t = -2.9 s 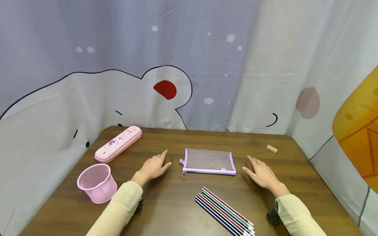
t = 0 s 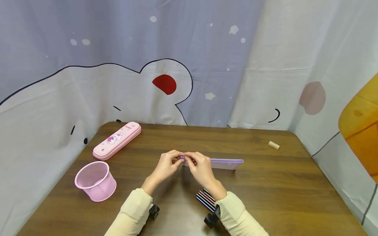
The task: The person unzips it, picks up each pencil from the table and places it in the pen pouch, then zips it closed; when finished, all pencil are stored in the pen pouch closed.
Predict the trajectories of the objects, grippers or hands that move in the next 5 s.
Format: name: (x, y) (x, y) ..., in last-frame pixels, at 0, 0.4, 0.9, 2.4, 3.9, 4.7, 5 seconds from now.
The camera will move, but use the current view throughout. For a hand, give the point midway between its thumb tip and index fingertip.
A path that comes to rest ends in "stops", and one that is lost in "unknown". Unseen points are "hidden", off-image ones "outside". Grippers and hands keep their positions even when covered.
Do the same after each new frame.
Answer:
purple mesh zipper pouch: (213, 164) (214, 164) (221, 163) (207, 159) (200, 161) (202, 162) (203, 162)
left hand: (183, 157) (183, 158) (187, 157) (182, 156) (187, 146) (195, 154) (196, 154)
right hand: (183, 155) (184, 154) (191, 155) (207, 157) (213, 174) (232, 204) (232, 205)

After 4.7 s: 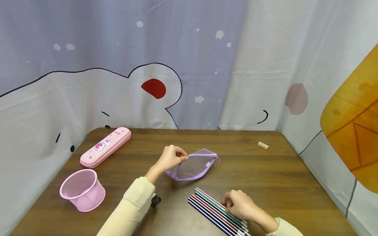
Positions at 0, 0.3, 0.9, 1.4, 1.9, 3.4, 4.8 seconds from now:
purple mesh zipper pouch: (193, 165) (194, 165) (192, 159) (187, 155) (187, 154) (193, 158) (190, 158)
red striped pencil: (220, 205) (221, 206) (222, 186) (218, 151) (210, 159) (196, 164) hidden
teal striped pencil: (220, 208) (220, 208) (220, 208) (220, 208) (220, 208) (220, 208) (223, 197)
left hand: (186, 157) (186, 157) (185, 152) (180, 147) (181, 146) (189, 154) (185, 152)
right hand: (223, 206) (223, 207) (220, 184) (216, 150) (208, 157) (194, 165) (218, 196)

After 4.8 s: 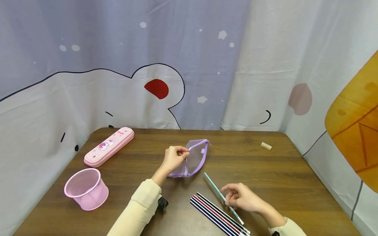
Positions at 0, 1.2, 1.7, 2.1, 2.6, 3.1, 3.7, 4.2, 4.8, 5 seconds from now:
teal striped pencil: (224, 198) (206, 164) (200, 164) (198, 164) (196, 164) (197, 164) hidden hidden hidden hidden
black striped pencil: (223, 212) (223, 212) (223, 212) (223, 212) (223, 212) (223, 212) (223, 212) (227, 213) (226, 195) (226, 182)
left hand: (187, 152) (189, 152) (192, 157) (193, 157) (193, 157) (192, 157) stops
right hand: (220, 196) (203, 162) (197, 160) (196, 159) (194, 159) (197, 161) (205, 183) (221, 215) (219, 193) (220, 181)

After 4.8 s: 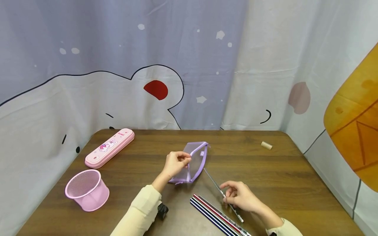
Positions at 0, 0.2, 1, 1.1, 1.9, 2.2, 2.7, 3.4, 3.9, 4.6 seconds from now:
black striped pencil: (223, 195) (223, 182) (219, 171) (217, 172) (203, 166) (199, 169) hidden hidden hidden hidden
black striped pencil: (224, 216) (224, 216) (224, 216) (224, 216) (224, 216) (224, 216) (224, 216) (224, 216) (221, 219) (228, 189)
right hand: (219, 193) (219, 181) (215, 169) (214, 170) (200, 163) (196, 162) (198, 166) (223, 217) (223, 217) (223, 186)

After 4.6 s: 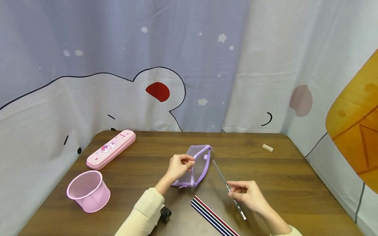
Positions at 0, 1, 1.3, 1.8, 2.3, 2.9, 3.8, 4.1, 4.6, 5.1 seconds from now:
black striped pencil: (229, 189) (211, 174) (206, 170) (201, 172) hidden hidden hidden hidden hidden hidden
red striped pencil: (220, 218) (220, 218) (220, 218) (220, 218) (220, 218) (216, 219) (219, 201) (226, 179) (223, 170) (219, 171)
right hand: (225, 188) (208, 171) (204, 167) (201, 165) (203, 171) (219, 221) (219, 198) (225, 178) (222, 169) (217, 170)

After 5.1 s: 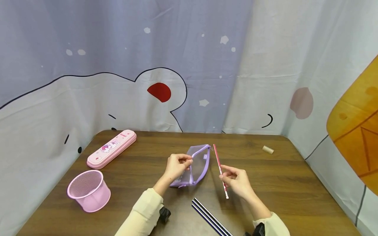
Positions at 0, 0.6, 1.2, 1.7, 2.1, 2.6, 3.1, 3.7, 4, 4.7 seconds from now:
purple mesh zipper pouch: (194, 166) (199, 169) (200, 169) (200, 172) (197, 168) (195, 168) (195, 169) (193, 168) stops
red striped pencil: (221, 172) (211, 171) (208, 170) (204, 172) hidden hidden hidden hidden hidden hidden
dark striped pencil: (219, 223) (219, 223) (219, 223) (219, 223) (219, 223) (219, 223) (219, 223) (225, 191) (223, 180) (208, 178)
left hand: (191, 160) (197, 162) (200, 162) (201, 164) (194, 162) (191, 162) (192, 163) (190, 162) stops
right hand: (218, 171) (207, 168) (205, 167) (203, 167) (205, 182) (219, 228) (219, 226) (221, 190) (220, 179) (205, 176)

